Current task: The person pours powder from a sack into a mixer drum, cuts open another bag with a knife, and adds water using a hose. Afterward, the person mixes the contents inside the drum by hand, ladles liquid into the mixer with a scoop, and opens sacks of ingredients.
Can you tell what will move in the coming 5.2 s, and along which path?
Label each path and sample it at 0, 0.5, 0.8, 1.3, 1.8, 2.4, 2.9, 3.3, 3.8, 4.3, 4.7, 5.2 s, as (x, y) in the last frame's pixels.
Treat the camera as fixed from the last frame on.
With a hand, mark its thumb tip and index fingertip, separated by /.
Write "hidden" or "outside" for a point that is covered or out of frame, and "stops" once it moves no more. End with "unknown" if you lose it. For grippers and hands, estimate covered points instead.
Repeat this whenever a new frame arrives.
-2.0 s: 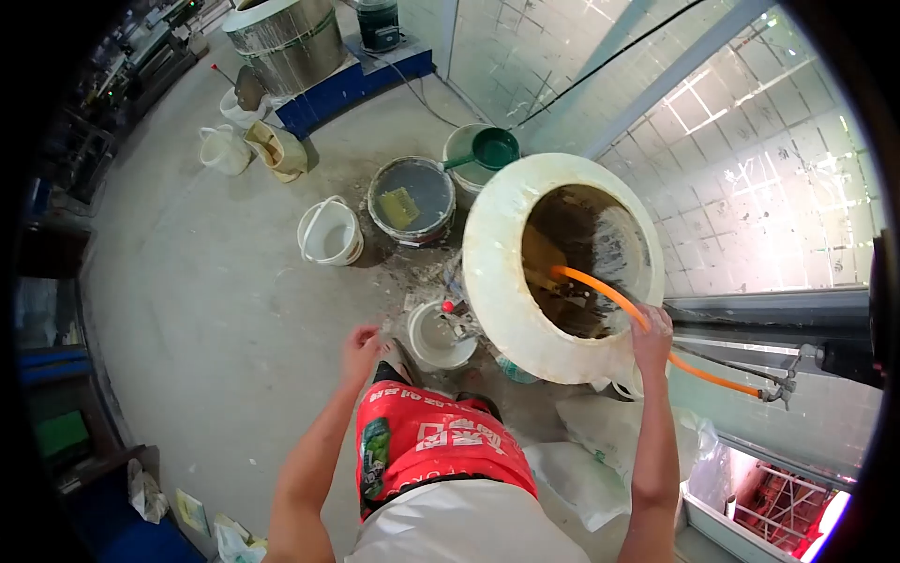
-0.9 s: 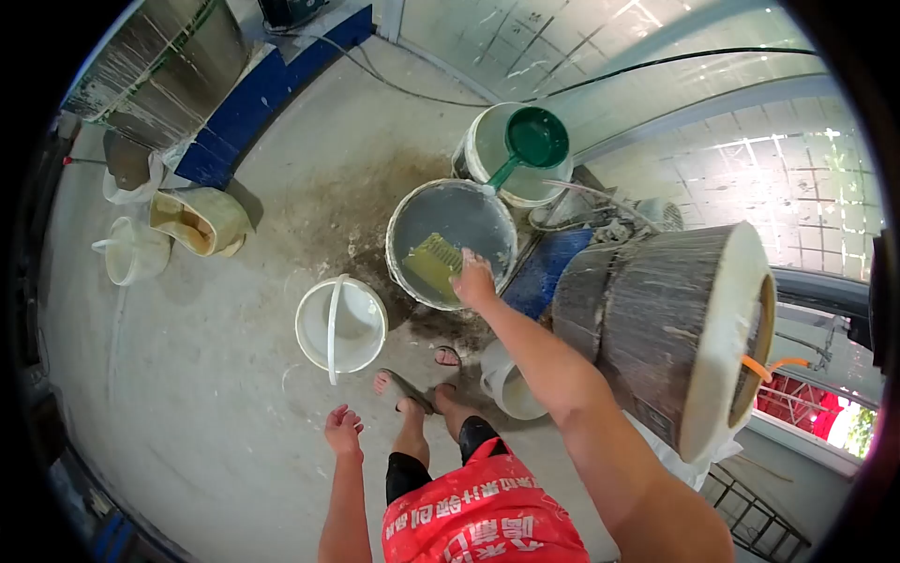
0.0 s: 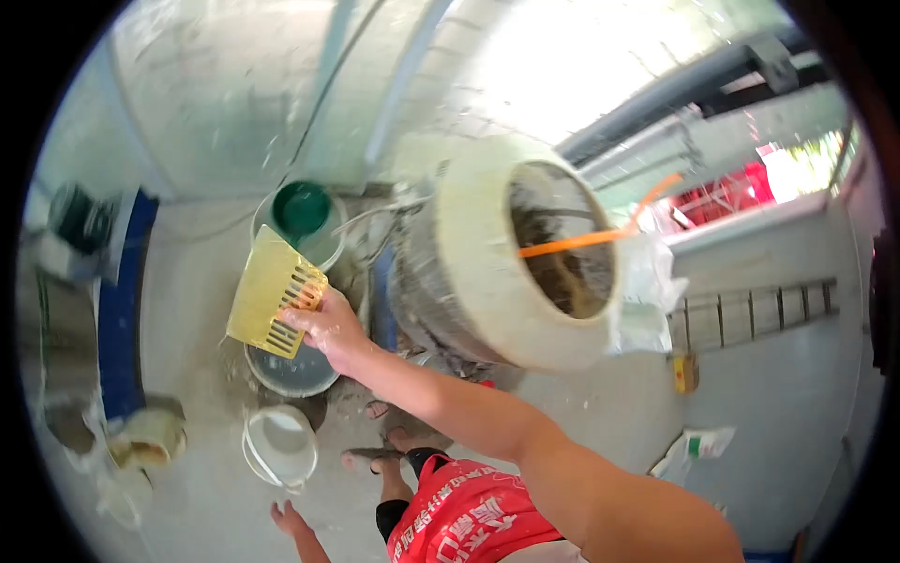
yellow slotted plastic scraper: (276, 291) (583, 228) (581, 246) (550, 268) (569, 292) (583, 311) (575, 292) (568, 263) (557, 253) (539, 237) (536, 213) (544, 220)
left hand: (287, 502)/(274, 502) (309, 521)/(295, 514) (327, 519)/(315, 513) (304, 463)/(299, 459) (296, 481)/(293, 479) (301, 483)/(300, 481) (310, 486)/(309, 487) (311, 474)/(308, 475) (319, 477)/(316, 474) (301, 448)/(298, 443) (308, 443)/(305, 438) (306, 451)/(303, 447)
right hand: (289, 312)/(292, 291) (611, 243)/(602, 241) (615, 255)/(608, 252) (590, 255)/(585, 251) (543, 334)/(541, 333) (553, 327)/(556, 320) (557, 299)/(555, 291) (557, 280)/(554, 274) (549, 311)/(543, 307) (558, 227)/(552, 225) (550, 210)/(551, 212) (545, 226)/(539, 232)

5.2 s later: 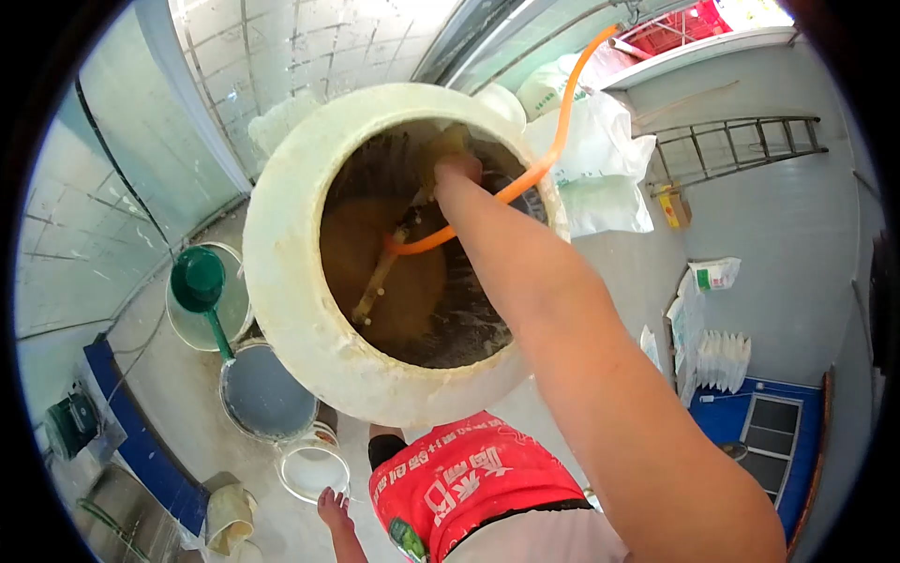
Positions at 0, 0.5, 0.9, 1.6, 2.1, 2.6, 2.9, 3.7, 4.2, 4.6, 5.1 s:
yellow slotted plastic scraper: (444, 149) (397, 141) (359, 177) (281, 267) (275, 249) (270, 261) (273, 294) (303, 311) hidden hidden hidden
left hand: (329, 493)/(327, 487) (333, 490)/(331, 484) (339, 497)/(336, 491) (371, 505)/(365, 501) (381, 515)/(375, 512) (374, 509)/(369, 505) (368, 504)/(363, 500) (348, 495)/(343, 493) (337, 484)/(332, 482) (341, 482)/(339, 478) (358, 509)/(356, 505)
right hand: (446, 164)/(442, 175) (406, 139)/(414, 127) (324, 159)/(319, 137) (291, 239)/(275, 231) (286, 228)/(277, 221) (270, 267)/(269, 250) (280, 287)/(274, 277) (301, 303)/(290, 295) (353, 251)/(343, 250) (368, 224)/(358, 223) (347, 290)/(341, 280)

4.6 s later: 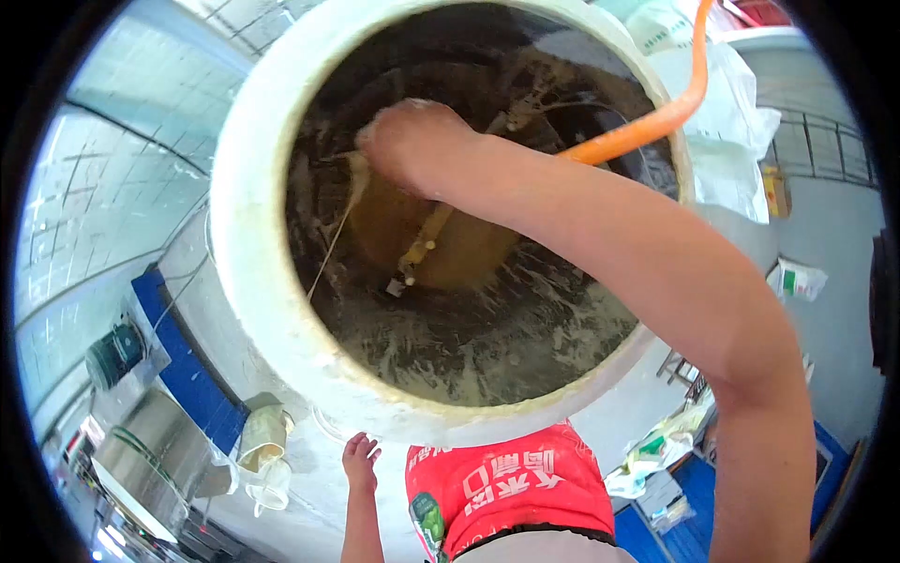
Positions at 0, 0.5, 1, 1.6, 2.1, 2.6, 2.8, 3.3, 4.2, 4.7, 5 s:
yellow slotted plastic scraper: hidden hidden hidden (437, 233) (531, 428) (348, 511) (311, 503) (258, 519) (214, 475) (202, 463) (208, 456)
left hand: (364, 442)/(364, 435) (380, 466)/(379, 459) (372, 456)/(371, 449) (369, 466)/(368, 458) (426, 501)/(423, 495) (423, 528)/(422, 522) (405, 538)/(404, 533) (373, 548)/(372, 543) (222, 502)/(220, 500) (210, 467)/(208, 465) (218, 464)/(215, 468)
right hand: (403, 161)/(391, 159) (391, 236)/(386, 221) (375, 243)/(368, 223) (527, 238)/(481, 236) (663, 562)/(648, 540) (363, 539)/(351, 525) (317, 524)/(310, 515) (257, 523)/(255, 518) (219, 496)/(223, 491) (304, 471)/(310, 462) (298, 475)/(304, 464)

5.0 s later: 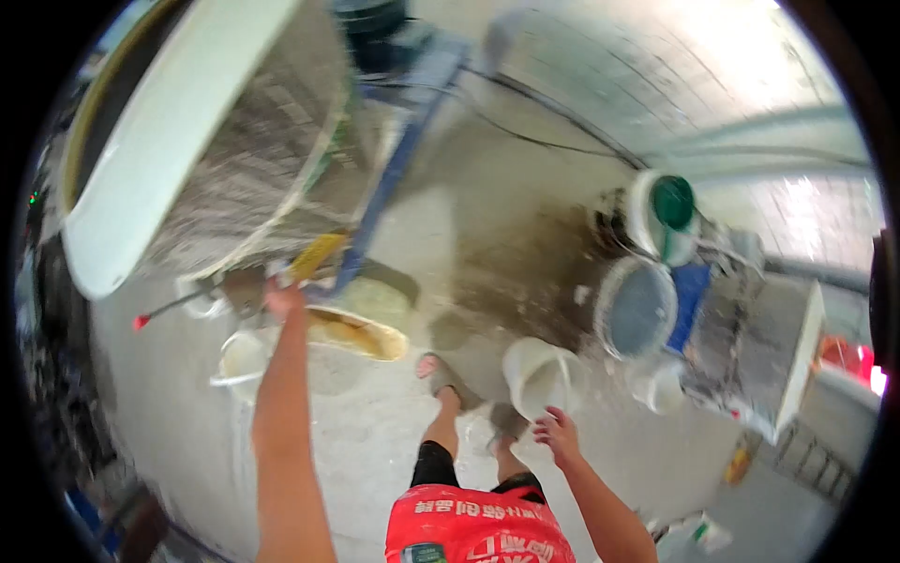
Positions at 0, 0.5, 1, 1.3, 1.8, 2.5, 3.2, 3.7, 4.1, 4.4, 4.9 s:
green long-handled water scoop: (672, 205) (672, 205) (672, 205) (672, 205) (675, 207) (719, 208) (669, 308) (650, 306) (653, 312) (656, 316) (680, 335)
small white bucket with handle: (544, 380) (544, 380) (544, 380) (544, 380) (548, 381) (523, 390) (503, 395) stops
left hand: (296, 280)/(276, 277) (345, 404)/(339, 395) (488, 470)/(475, 461) (567, 454)/(548, 448) (568, 405)/(563, 406) (534, 412)/(533, 413) (500, 461)/(486, 458) (546, 501)/(534, 497) (559, 504)/(547, 499) (548, 495)/(539, 490) (541, 492)/(532, 485)
right hand: (545, 417)/(546, 408) (598, 406)/(597, 395) (679, 334)/(681, 328) (682, 284)/(692, 275) (662, 242)/(663, 248) (703, 263)/(707, 260) (664, 359)/(668, 355) (647, 349)/(650, 342) (650, 348)/(649, 351) (649, 357)/(649, 359) (667, 387)/(666, 384)

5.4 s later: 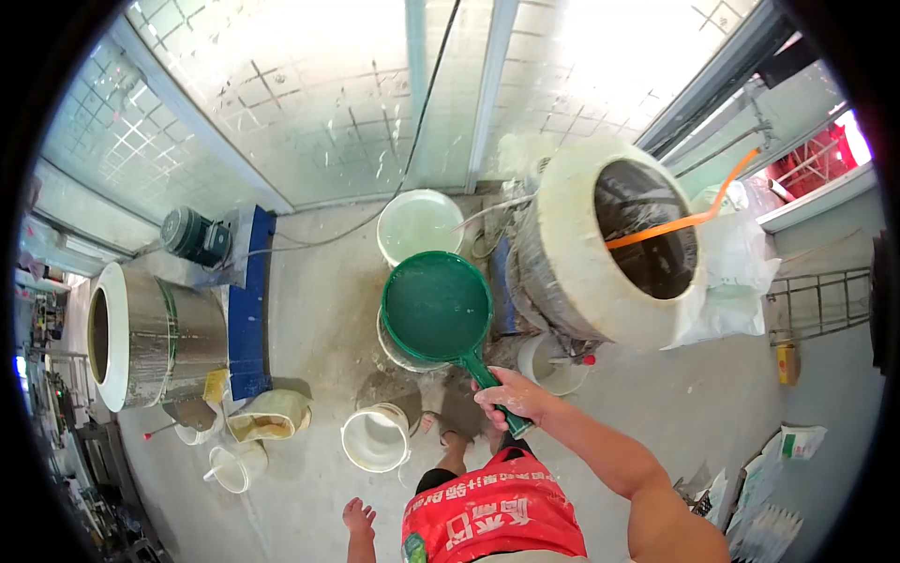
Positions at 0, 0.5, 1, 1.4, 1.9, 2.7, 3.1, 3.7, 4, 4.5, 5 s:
green long-handled water scoop: (439, 310) (685, 215) (726, 233) (720, 227) (689, 180) (430, 304) (423, 308) (413, 314) (419, 319) (421, 330) (391, 407)
left hand: (359, 503)/(357, 498) (369, 481)/(366, 477) (383, 471)/(379, 469) (389, 452)/(384, 448) (381, 480)/(377, 477) (357, 486)/(357, 484) (364, 477)/(364, 475) (371, 481)/(371, 479) (379, 481)/(378, 479) (422, 501)/(421, 499) (391, 478)/(390, 479)
right hand: (479, 398)/(479, 389) (707, 324)/(699, 317) (727, 311)/(730, 305) (724, 318)/(736, 294) (684, 301)/(695, 274) (443, 340)/(455, 333) (436, 338)/(449, 333) (429, 346)/(435, 345) (437, 355)/(442, 353) (449, 368)/(452, 364) (429, 440)/(429, 434)

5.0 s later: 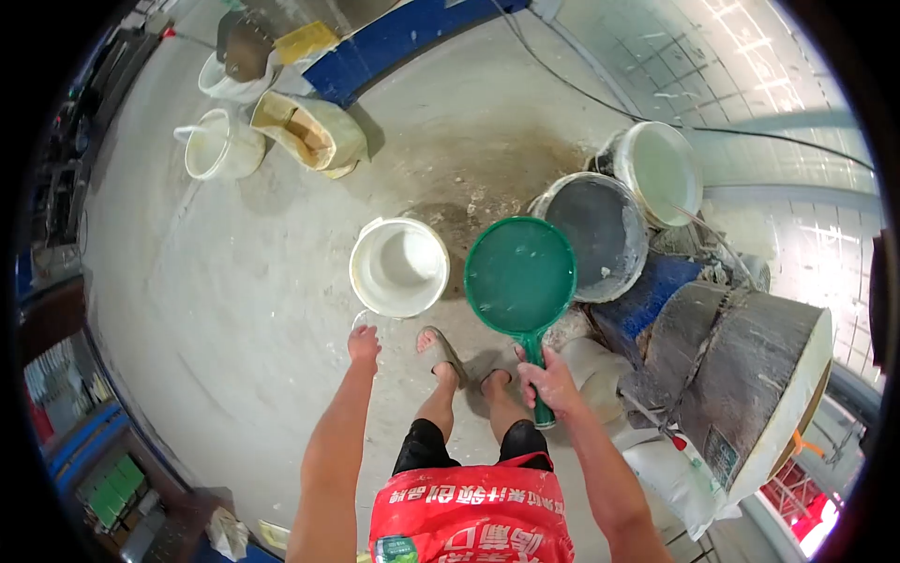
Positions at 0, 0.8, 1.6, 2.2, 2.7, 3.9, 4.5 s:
green long-handled water scoop: (520, 280) (449, 266) (452, 289) (609, 225) (586, 221) (544, 297) (487, 304)
small white bucket with handle: (399, 266) (405, 266) (412, 289) (430, 289) stops
left hand: (375, 327)/(369, 325) (395, 307)/(394, 305) (438, 329)/(440, 326) (408, 394)/(403, 385) (381, 462)/(374, 453) (363, 447)/(360, 437) (348, 454)/(346, 446)
right hand: (523, 366)/(526, 358) (459, 335)/(471, 325) (494, 346)/(503, 323) (599, 278)/(614, 271) (579, 260)/(581, 268) (538, 380)/(542, 372) (488, 369)/(500, 364)

